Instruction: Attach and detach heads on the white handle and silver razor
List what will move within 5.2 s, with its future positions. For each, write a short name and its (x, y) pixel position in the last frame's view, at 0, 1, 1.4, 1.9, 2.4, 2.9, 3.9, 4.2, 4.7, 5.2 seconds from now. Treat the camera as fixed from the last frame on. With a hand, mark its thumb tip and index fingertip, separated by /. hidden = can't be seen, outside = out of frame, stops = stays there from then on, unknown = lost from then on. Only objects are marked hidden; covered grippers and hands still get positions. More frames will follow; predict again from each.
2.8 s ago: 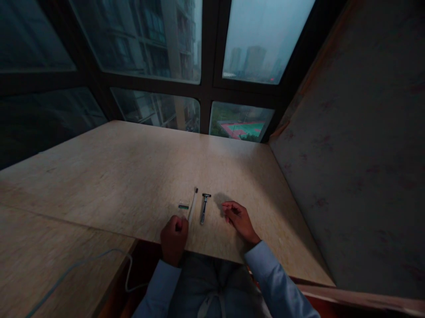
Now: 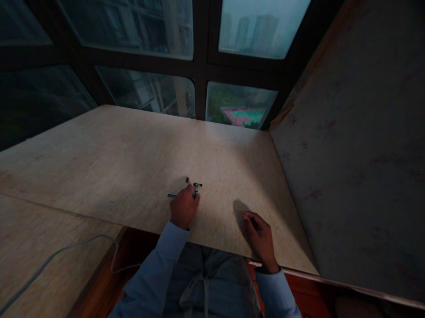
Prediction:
silver and black razor handle: (196, 194) (218, 212) (219, 210) (220, 209) (218, 217) (217, 217) (219, 218) (213, 215) stops
dark razor blade cartridge: (198, 185) (225, 194) (227, 195) (226, 198) (224, 205) (226, 205) (231, 202) (230, 206) (229, 206) (236, 205)
left hand: (197, 196)/(195, 192) (222, 207)/(221, 198) (224, 205)/(222, 198) (222, 210)/(221, 203) (217, 206)/(224, 221) (219, 207)/(222, 221) (221, 209)/(223, 225) (215, 203)/(219, 219) (213, 202)/(219, 215) (215, 204)/(220, 212)
right hand: (245, 217)/(242, 215) (243, 212)/(239, 211) (231, 201)/(232, 194) (227, 203)/(227, 196) (227, 212)/(223, 201) (229, 212)/(223, 202) (235, 206)/(229, 198) (236, 208)/(226, 203) (234, 210)/(228, 201) (235, 213)/(237, 200)

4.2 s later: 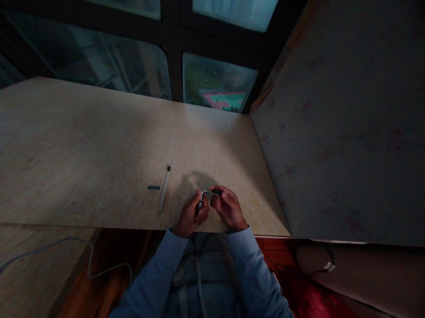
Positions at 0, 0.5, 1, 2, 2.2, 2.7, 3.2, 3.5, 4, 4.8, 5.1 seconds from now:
silver and black razor handle: (200, 202) (199, 203) (200, 203) (197, 202) (197, 202) (198, 202) (205, 204) (206, 203) (205, 200) (232, 192) (258, 193)
dark razor blade cartridge: (216, 192) (216, 191) (222, 190) (269, 192) stops
left hand: (200, 190)/(206, 205) (198, 189)/(205, 202) (201, 191)/(206, 198) (198, 190)/(203, 197) (198, 190)/(203, 196) (199, 190)/(203, 196) (204, 194)/(210, 197) (209, 195)/(214, 194) (204, 193)/(207, 190) stops
right hand: (222, 193)/(212, 188) (221, 194)/(213, 187) (222, 198)/(222, 185) (272, 197)/(265, 186) (272, 198)/(265, 187) (273, 200)/(267, 189) (270, 199)/(270, 191) (252, 201)/(247, 197) (215, 202)/(213, 195) (230, 197)/(230, 198) (255, 195)/(254, 198)

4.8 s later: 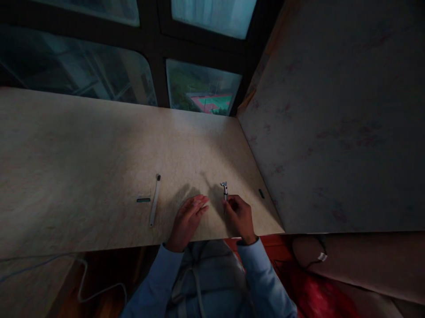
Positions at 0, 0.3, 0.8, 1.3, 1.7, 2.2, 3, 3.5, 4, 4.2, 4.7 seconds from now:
silver and black razor handle: (226, 196) (250, 194) (246, 196) (243, 197) stops
dark razor blade cartridge: (261, 193) (261, 193) (261, 193) (261, 193) (261, 193) (260, 193) (260, 192) (212, 205) (198, 206) (194, 204) hidden
left hand: (198, 202)/(202, 197) (198, 202)/(201, 199) (198, 204)/(200, 199) (198, 203)/(201, 200) (198, 204)/(200, 199) (198, 203)/(200, 199) (198, 203)/(200, 199) (211, 218)/(206, 201) (196, 212)/(199, 207) (193, 209)/(194, 206) (184, 203)/(187, 205)
right hand: (224, 201)/(224, 202) (248, 196)/(248, 199) (246, 199)/(246, 201) (244, 200)/(245, 200) (243, 199)/(243, 199) (266, 199)/(256, 190) (257, 196)/(257, 191) (211, 210)/(211, 205) (195, 213)/(195, 209) (193, 205)/(194, 199) (144, 198)/(142, 193)

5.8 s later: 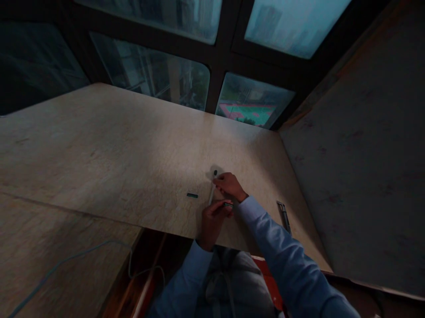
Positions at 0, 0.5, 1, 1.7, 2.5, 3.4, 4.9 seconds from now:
dark razor blade cartridge: (228, 204) (229, 205) (231, 193) (233, 188) (235, 191) (230, 189) (228, 191)
white toothbrush with dark bristles: (212, 189) (252, 179) (256, 188) (252, 191) (253, 195) (253, 201) (252, 206)
left hand: (231, 206)/(230, 202) (230, 206)/(229, 203) (233, 194)/(229, 192) (234, 191)/(231, 188) (229, 186)/(236, 196) (223, 186)/(235, 194) (223, 187)/(233, 193)
right hand: (215, 181)/(217, 187) (259, 173)/(261, 180) (255, 178)/(251, 185) (239, 192)/(236, 189) (239, 194)/(237, 192) (248, 193)/(240, 202) (244, 197)/(243, 207)

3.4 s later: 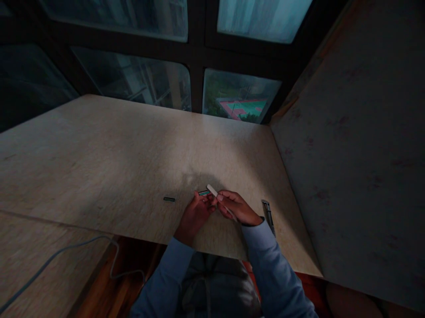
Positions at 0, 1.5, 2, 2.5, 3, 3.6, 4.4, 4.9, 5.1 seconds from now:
right hand: (218, 196)/(213, 205) (215, 199)/(216, 210) (215, 197)/(216, 208) (215, 199)/(216, 211) (214, 202)/(216, 213) (214, 202)/(215, 213) stops

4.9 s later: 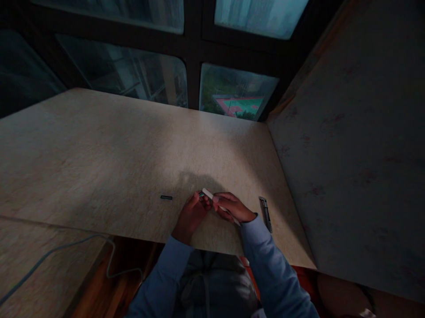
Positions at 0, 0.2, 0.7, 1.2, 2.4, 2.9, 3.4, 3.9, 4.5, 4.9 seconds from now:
dark razor blade cartridge: (202, 194) (202, 193) (202, 195) (202, 194) (204, 192) (202, 194) (199, 193) (201, 191) (211, 196) (211, 195)
white toothbrush with dark bristles: (222, 208) (223, 205) (222, 208) (222, 207) (220, 211) (221, 207) (222, 207) (226, 197) stops
left hand: (198, 191)/(206, 194) (197, 190)/(204, 197) (197, 192)/(206, 195) (198, 192)/(206, 197) (198, 194)/(208, 193) (196, 190)/(205, 199) (192, 188)/(202, 197) (204, 194)/(203, 190) (220, 207)/(211, 195) (217, 203)/(209, 194)
right hand: (213, 198)/(215, 209) (214, 196)/(215, 207) (213, 198)/(213, 211) (215, 196)/(214, 210) (213, 204)/(211, 216) (213, 197)/(211, 210) (213, 197)/(211, 209) (216, 194)/(214, 196) (214, 198)/(213, 203) (214, 197)/(213, 204)

